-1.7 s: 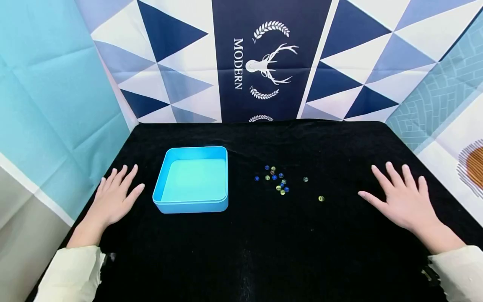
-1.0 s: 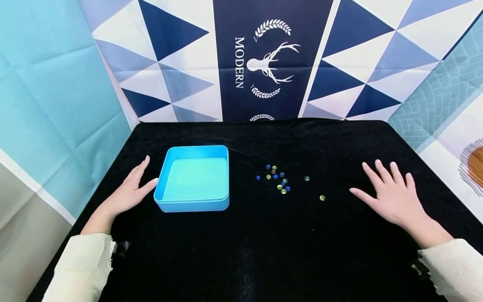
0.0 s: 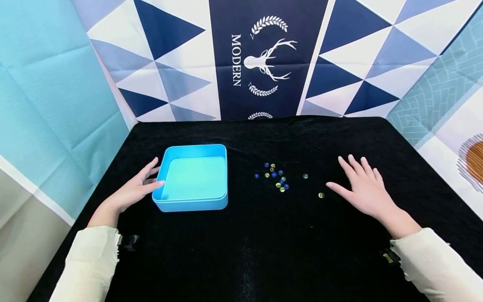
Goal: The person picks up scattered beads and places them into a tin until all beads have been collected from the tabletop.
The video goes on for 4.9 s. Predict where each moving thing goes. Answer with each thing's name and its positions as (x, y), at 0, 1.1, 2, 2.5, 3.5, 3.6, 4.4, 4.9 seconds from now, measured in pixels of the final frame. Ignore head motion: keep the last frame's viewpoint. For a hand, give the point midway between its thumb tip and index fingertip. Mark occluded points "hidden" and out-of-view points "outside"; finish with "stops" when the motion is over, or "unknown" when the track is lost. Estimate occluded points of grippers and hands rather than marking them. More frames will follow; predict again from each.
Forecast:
yellow-green glass marble: (321, 195) (321, 195) (318, 195) (317, 188) (299, 171) (298, 170) (283, 168) (269, 165)

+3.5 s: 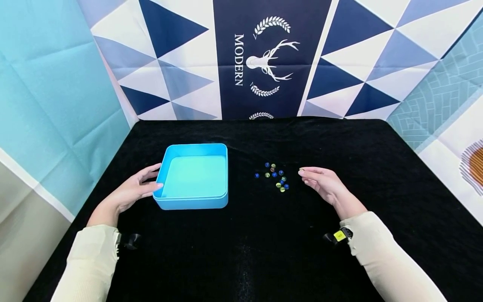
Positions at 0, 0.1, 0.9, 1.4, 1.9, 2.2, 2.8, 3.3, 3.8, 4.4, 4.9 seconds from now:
yellow-green glass marble: (300, 171) (299, 170) (284, 167) (270, 164) (261, 161) (251, 160) (237, 156) (223, 151) (205, 145) (196, 152) (171, 185)
right hand: (309, 171) (307, 171) (292, 167) (279, 164) (268, 160) (258, 159) (242, 156) (227, 151) (209, 146) (201, 152) (207, 155)

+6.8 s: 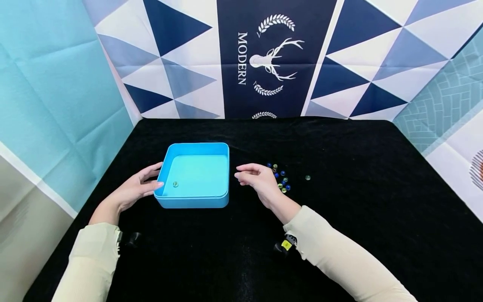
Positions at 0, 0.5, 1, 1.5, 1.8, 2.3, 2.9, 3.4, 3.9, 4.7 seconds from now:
right hand: (245, 172) (262, 175) (276, 175) (286, 177) (291, 177) (302, 175) (311, 173) (317, 173) (318, 174) (324, 172)

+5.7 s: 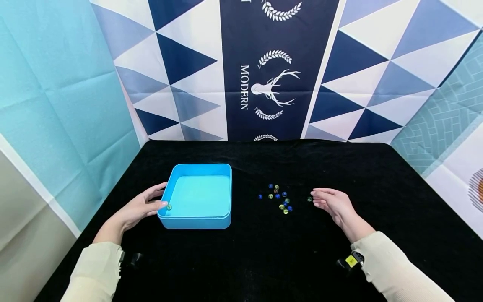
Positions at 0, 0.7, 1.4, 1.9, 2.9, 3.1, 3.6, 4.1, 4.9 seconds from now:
dark green glass marble: (309, 199) (309, 199) (307, 200) (302, 197) (278, 184) (274, 183) (261, 183) (254, 180) (233, 175)
right hand: (321, 192) (317, 195) (314, 199) (311, 196) (287, 183) (282, 181) (271, 181) (263, 178) (240, 174)

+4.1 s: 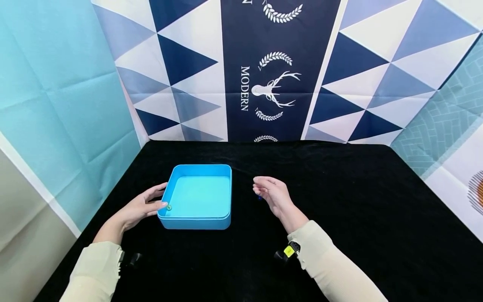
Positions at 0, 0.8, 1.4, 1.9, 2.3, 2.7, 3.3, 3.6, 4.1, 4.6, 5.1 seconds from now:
dark green glass marble: (254, 180) (233, 176) (221, 177) (212, 180) (212, 185) (175, 204) stops
right hand: (263, 179) (240, 175) (228, 174) (219, 176) (219, 176) (222, 178) (234, 184) (245, 187) (265, 191) (281, 196) (294, 198)

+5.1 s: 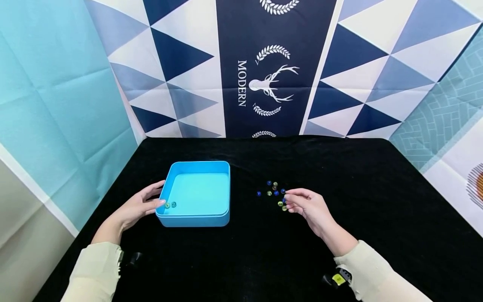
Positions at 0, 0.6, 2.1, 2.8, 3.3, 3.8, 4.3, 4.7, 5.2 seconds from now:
blue glass marble: (288, 205) (288, 205) (288, 205) (279, 193) (269, 188) (256, 185) (239, 179) (227, 179) (215, 175)
right hand: (292, 194) (300, 197) (296, 205) (289, 193) (278, 189) (264, 185) (247, 180) (235, 178) (222, 174)

